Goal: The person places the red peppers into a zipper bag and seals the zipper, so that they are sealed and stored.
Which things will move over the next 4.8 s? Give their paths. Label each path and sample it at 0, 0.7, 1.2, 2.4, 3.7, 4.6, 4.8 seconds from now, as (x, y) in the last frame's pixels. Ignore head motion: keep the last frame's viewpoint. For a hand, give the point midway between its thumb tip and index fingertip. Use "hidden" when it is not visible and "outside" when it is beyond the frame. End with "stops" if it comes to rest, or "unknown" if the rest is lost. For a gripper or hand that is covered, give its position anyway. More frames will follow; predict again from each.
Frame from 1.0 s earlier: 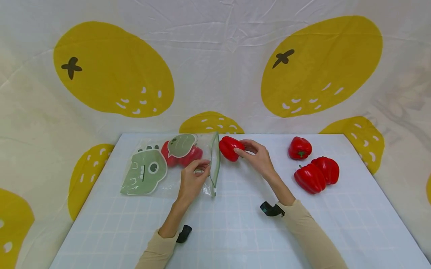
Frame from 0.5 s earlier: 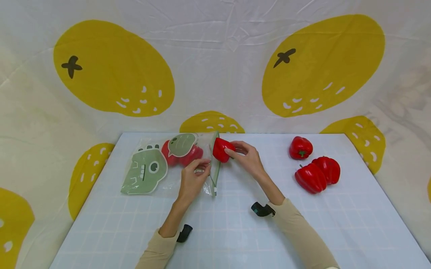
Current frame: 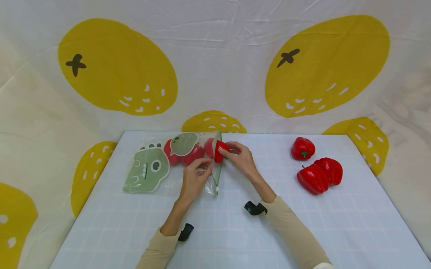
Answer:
red bell pepper: (216, 149) (211, 149) (207, 149) (194, 151) stops
red bell pepper: (193, 154) (191, 154) (188, 154) (173, 153) stops
right hand: (222, 147) (217, 150) (214, 151) (207, 153) (220, 150) (249, 140) (256, 138)

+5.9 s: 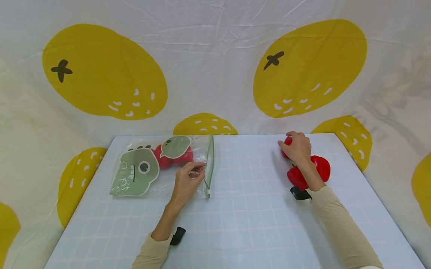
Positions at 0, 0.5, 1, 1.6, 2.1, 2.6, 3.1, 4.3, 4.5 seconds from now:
red bell pepper: (292, 148) (292, 147) (292, 147) (284, 147) (273, 144) (263, 144) (249, 145) (219, 152) (214, 153)
right hand: (285, 140) (291, 144) (290, 144) (286, 142) (278, 139) (268, 139) (255, 143) (223, 149) (219, 149)

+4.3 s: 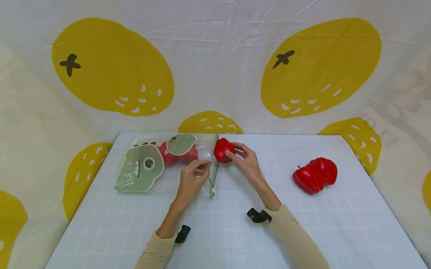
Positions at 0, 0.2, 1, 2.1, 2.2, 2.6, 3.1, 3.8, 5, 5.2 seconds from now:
red bell pepper: (187, 152) (187, 152) (187, 152) (180, 153) (179, 153) (175, 155) stops
red bell pepper: (224, 151) (219, 152) (208, 156) (194, 160) (194, 161) (190, 162) (186, 166) stops
red bell pepper: (169, 153) (169, 153) (169, 153) (165, 149) (165, 148) (162, 146) stops
right hand: (229, 148) (224, 148) (212, 154) (206, 162) (205, 162) (202, 163) (201, 165) (203, 162) (232, 158) (238, 158)

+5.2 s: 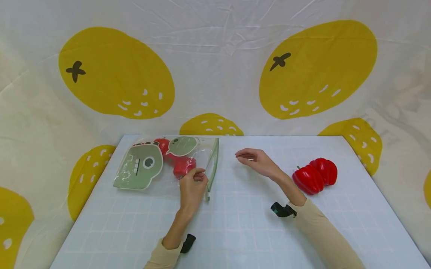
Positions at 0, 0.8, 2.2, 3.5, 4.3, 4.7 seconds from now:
red bell pepper: (308, 180) (308, 180) (306, 180) (282, 166) (259, 156) (246, 152)
right hand: (237, 158) (266, 159) (301, 177) (286, 160) (266, 149) (254, 146)

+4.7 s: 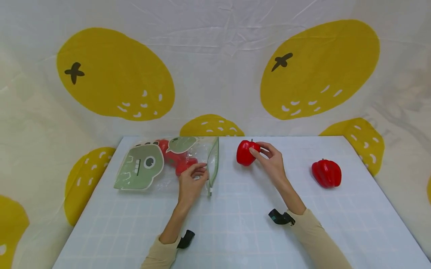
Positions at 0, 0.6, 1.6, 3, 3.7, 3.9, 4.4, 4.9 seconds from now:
red bell pepper: (174, 156) (174, 156) (174, 156) (174, 156) (171, 160) (169, 162) (163, 166) (162, 166)
red bell pepper: (248, 153) (231, 152) (213, 156) (200, 157) (194, 157) (192, 157) (185, 157) (185, 156)
right hand: (255, 146) (237, 146) (217, 150) (208, 155) (206, 156) (204, 154) (198, 152) (205, 157)

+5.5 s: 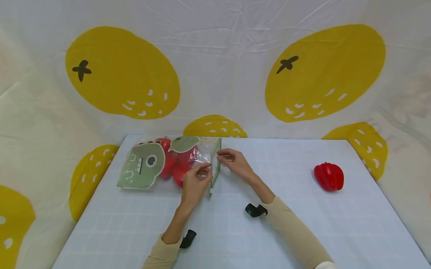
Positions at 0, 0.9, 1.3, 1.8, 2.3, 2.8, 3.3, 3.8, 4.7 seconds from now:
red bell pepper: (329, 176) (329, 176) (329, 176) (329, 176) (329, 176) (329, 176) (329, 176) (328, 176) (319, 169)
right hand: (217, 156) (243, 155) (257, 154) (276, 153) (298, 152) (317, 155) (326, 163) (331, 169) (325, 161)

